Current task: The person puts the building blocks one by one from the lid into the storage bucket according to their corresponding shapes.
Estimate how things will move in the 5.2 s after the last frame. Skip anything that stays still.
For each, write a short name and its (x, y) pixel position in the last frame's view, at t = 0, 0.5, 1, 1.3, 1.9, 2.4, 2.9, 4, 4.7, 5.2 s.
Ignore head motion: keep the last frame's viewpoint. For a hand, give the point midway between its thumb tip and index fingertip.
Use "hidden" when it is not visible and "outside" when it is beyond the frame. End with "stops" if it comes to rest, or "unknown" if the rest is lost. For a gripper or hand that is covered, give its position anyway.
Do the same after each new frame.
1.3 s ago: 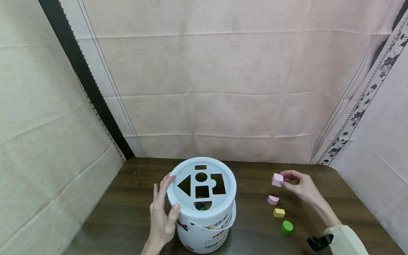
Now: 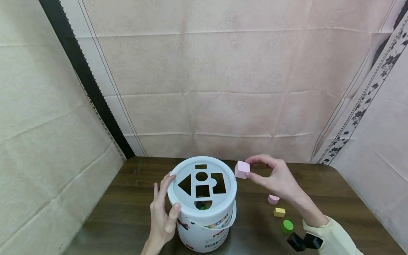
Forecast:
pink cube block: (242, 169) (220, 178) (204, 187) (202, 189) hidden hidden hidden hidden hidden hidden
pink semicircle block: (273, 200) (273, 200) (273, 200) (273, 200) (273, 200) (273, 200) (273, 200) (272, 195) (262, 183) (250, 180)
right hand: (245, 169) (223, 178) (206, 186) (204, 188) (235, 172) (277, 187) (277, 195) (271, 195) (262, 182) (250, 180)

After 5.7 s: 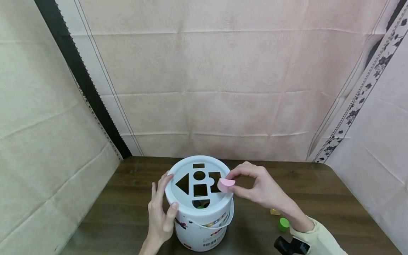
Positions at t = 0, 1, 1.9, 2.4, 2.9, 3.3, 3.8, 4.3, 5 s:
yellow rectangular block: (275, 212) (275, 212) (275, 212) (275, 212) (276, 209) (275, 204) (272, 186) (256, 167) (220, 154)
right hand: (227, 185) (209, 193) (280, 194) (280, 206) (276, 208) (276, 203) (274, 186) (259, 166) (222, 153)

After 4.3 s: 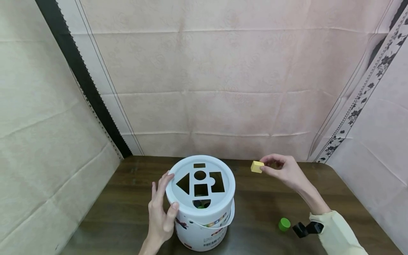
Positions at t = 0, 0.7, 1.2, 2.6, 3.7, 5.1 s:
yellow rectangular block: (257, 167) (220, 154) (205, 158) hidden hidden hidden
green cylinder block: (284, 225) (284, 225) (284, 225) (284, 225) (284, 224) (268, 192)
right hand: (260, 166) (222, 153) (205, 156) (277, 188) (283, 220) (266, 191)

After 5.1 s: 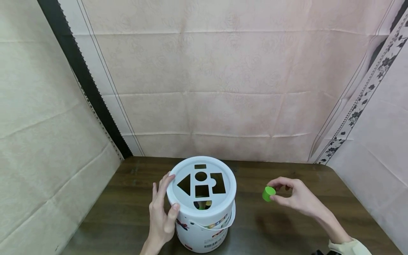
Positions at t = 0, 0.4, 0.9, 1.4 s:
green cylinder block: (269, 193) (258, 181) (230, 169) (208, 170)
right hand: (267, 193) (256, 181) (229, 170) (206, 170)

